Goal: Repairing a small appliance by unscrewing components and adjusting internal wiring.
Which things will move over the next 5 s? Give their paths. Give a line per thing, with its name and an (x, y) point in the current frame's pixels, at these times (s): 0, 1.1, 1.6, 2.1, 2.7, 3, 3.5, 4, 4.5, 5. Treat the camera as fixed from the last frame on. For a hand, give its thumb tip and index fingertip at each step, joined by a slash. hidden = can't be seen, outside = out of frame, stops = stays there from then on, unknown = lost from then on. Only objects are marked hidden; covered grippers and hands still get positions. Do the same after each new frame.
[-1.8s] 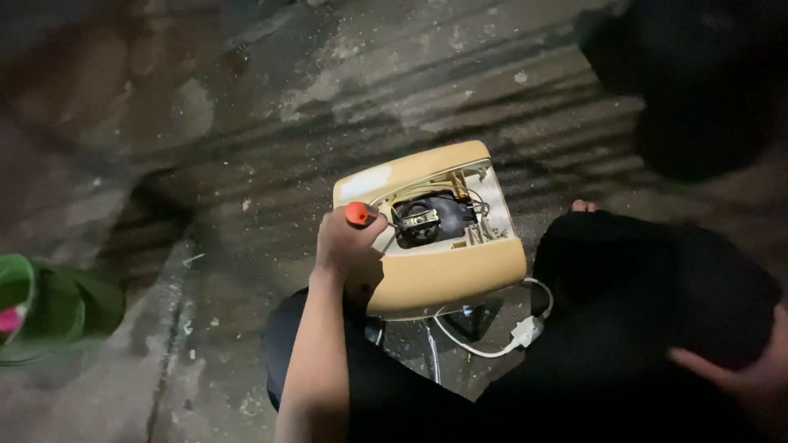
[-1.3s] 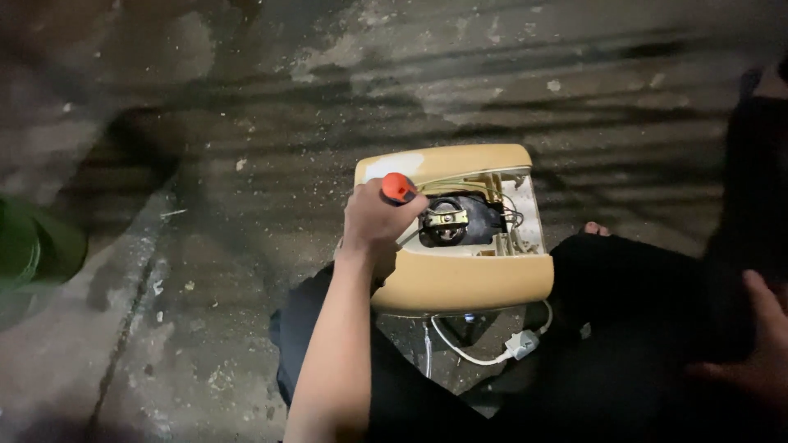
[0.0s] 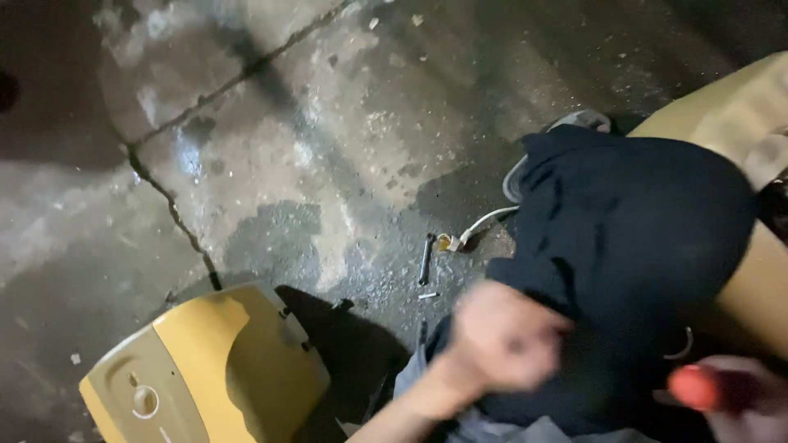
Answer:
orange and blue screwdriver: (712, 389) outside (771, 313) (779, 364) stops
small metal wrench: (426, 260) (426, 260) hidden hidden (683, 188) (675, 187) (667, 174) (667, 178) stops
right hand: (695, 398)/(714, 371) outside (679, 294)/(673, 303) (729, 326)/(747, 336) outside outside outside outside outside outside

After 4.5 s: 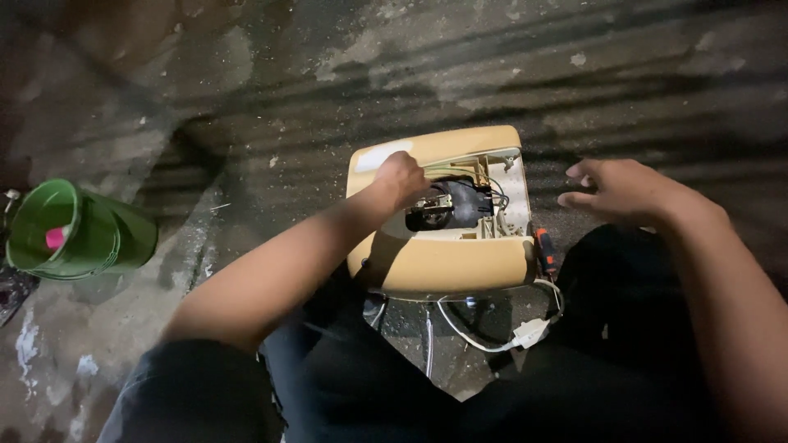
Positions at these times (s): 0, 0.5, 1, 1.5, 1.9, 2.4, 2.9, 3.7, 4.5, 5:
right hand: (566, 203)/(576, 178) (566, 205)/(575, 180) (559, 202)/(568, 178) (554, 206)/(562, 178) (552, 206)/(561, 178) (553, 207)/(562, 181) (550, 206)/(558, 180) stops

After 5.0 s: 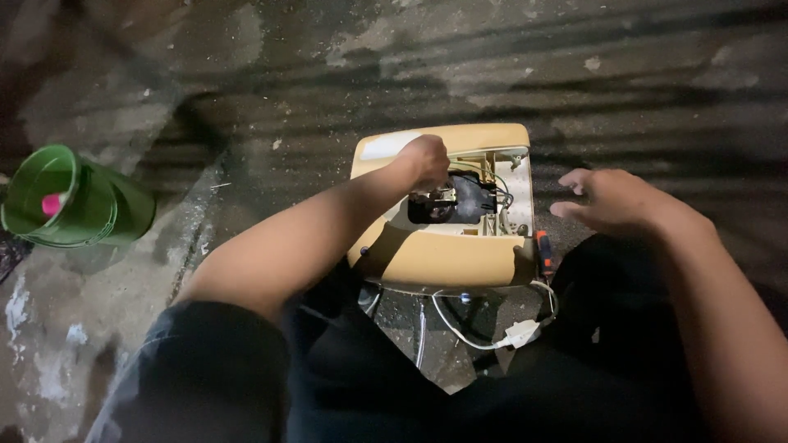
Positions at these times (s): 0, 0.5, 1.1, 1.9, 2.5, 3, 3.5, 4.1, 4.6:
left hand: (430, 177)/(417, 175) (417, 179)/(412, 185) (422, 180)/(410, 181) (411, 194)/(419, 190) (424, 178)/(414, 179) (401, 183)/(401, 195) (424, 179)/(414, 177) (414, 179)/(411, 180) (402, 185)/(398, 187)

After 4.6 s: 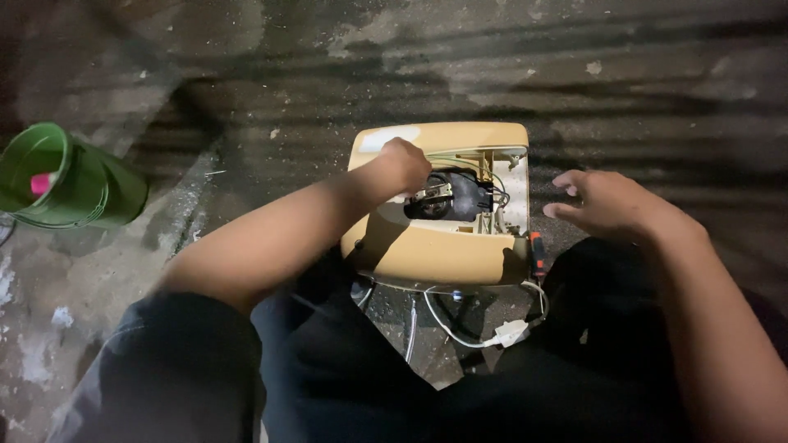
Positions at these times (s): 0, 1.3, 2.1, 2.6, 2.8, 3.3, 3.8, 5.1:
left hand: (405, 179)/(402, 181) (420, 176)/(405, 175) (420, 174)/(407, 174) (427, 182)/(416, 180) (416, 180)/(411, 181) stops

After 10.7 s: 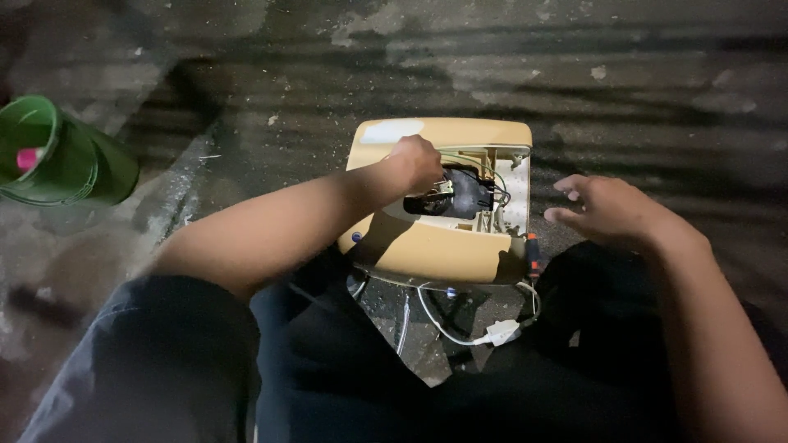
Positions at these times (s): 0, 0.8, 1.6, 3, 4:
left hand: (424, 174)/(417, 175) (432, 178)/(415, 176) (428, 174)/(415, 173) (431, 174)/(416, 175) (406, 170)/(403, 171)

